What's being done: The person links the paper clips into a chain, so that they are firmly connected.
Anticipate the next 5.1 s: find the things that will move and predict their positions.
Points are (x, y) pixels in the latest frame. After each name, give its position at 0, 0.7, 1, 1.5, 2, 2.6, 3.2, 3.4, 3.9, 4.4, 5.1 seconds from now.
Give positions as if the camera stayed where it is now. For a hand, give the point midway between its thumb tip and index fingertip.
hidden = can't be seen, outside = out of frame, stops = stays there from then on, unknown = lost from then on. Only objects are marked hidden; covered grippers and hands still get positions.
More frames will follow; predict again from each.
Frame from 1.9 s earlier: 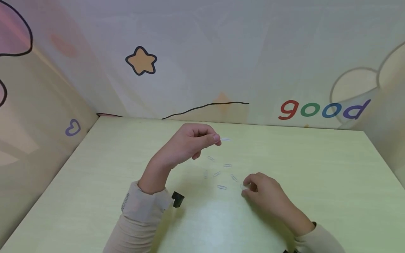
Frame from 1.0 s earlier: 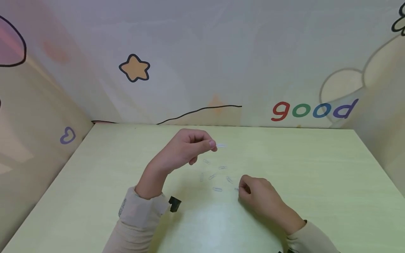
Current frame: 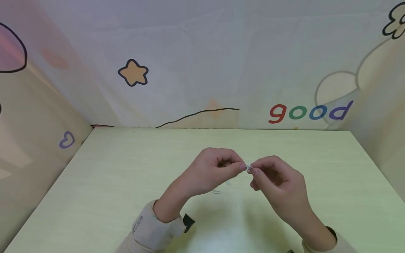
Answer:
paper clip chain: (245, 167) (246, 165) (246, 165) (244, 162) (239, 156) (226, 166) (210, 178) (222, 166) (182, 185) (179, 180) (177, 180)
white paper clip: (249, 168) (251, 168) (250, 168) (249, 166) (248, 161) (241, 158) (233, 164) (227, 165) (215, 156) (212, 156) (210, 155)
left hand: (243, 167) (242, 163) (243, 164) (241, 161) (235, 155) (237, 153) (225, 165) (221, 164) (210, 158) (207, 156) (206, 155)
right hand: (251, 168) (253, 168) (252, 169) (252, 167) (252, 163) (246, 161) (237, 164) (233, 163) (230, 156) (230, 161) (227, 160)

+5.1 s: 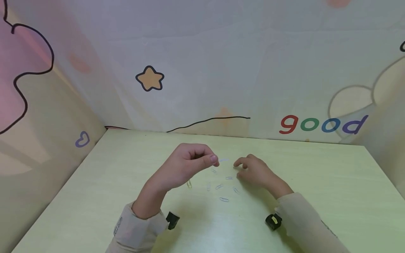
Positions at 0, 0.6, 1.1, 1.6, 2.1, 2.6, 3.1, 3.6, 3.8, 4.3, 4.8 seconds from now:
paper clip chain: (189, 183) (188, 183) (188, 185) (219, 164) (220, 163) (224, 166) (227, 167) (228, 168) (227, 166) (228, 163) (227, 163)
white paper clip: (223, 161) (225, 162) (224, 162) (224, 163) (225, 162) (228, 166) (230, 167) hidden hidden hidden hidden
pale blue paper clip: (229, 178) (229, 178) (228, 179) (233, 167) (238, 162) (241, 168) (238, 167) (234, 170) (231, 168) stops
left hand: (218, 160) (219, 162) (218, 163) (218, 162) (219, 164) (222, 165) (225, 167) (226, 167) (226, 164) (227, 163) (226, 161)
right hand: (236, 168) (231, 175) (232, 176) (235, 169) (238, 159) (239, 161) (237, 159) (231, 162) (229, 163) (231, 161) (232, 160)

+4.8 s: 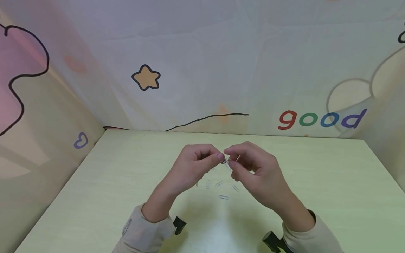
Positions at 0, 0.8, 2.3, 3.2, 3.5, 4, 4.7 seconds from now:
paper clip chain: (224, 160) (223, 161) (220, 188) (210, 188) (201, 188) (193, 184) (193, 182)
pale blue paper clip: (228, 164) (226, 164) (233, 170) (235, 171) (229, 159) (219, 151) (220, 148)
left hand: (223, 159) (222, 157) (236, 171) (229, 175) (226, 165) (218, 157) (217, 155)
right hand: (228, 158) (225, 159) (234, 163) (237, 162) (238, 154) (235, 166) (233, 180)

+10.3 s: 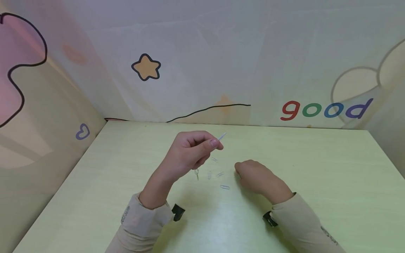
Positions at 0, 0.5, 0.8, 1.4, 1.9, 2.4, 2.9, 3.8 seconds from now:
paper clip chain: (197, 173) (194, 173) (194, 172) (192, 174) (193, 172) (193, 172) (190, 171) (190, 168)
pale blue paper clip: (222, 136) (219, 136) (219, 136) (219, 136) (219, 135) (219, 135) (218, 134) (214, 132)
right hand: (242, 173) (240, 172) (239, 173) (238, 170) (236, 170) (234, 169) (240, 170) (230, 170)

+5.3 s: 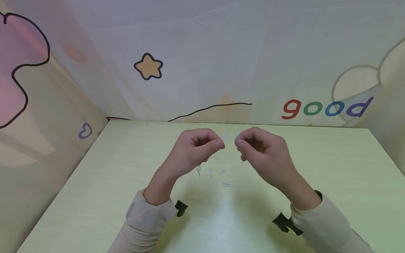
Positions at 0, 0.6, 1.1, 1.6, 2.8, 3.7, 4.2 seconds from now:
pale blue paper clip: (237, 138) (234, 137) (232, 137) (229, 142) (221, 132) (226, 138) (227, 140)
left hand: (222, 146) (223, 147) (224, 150) (227, 151) (216, 140) (221, 143) (222, 144)
right hand: (237, 144) (234, 143) (233, 140) (232, 139) (228, 150) (228, 176) (229, 181)

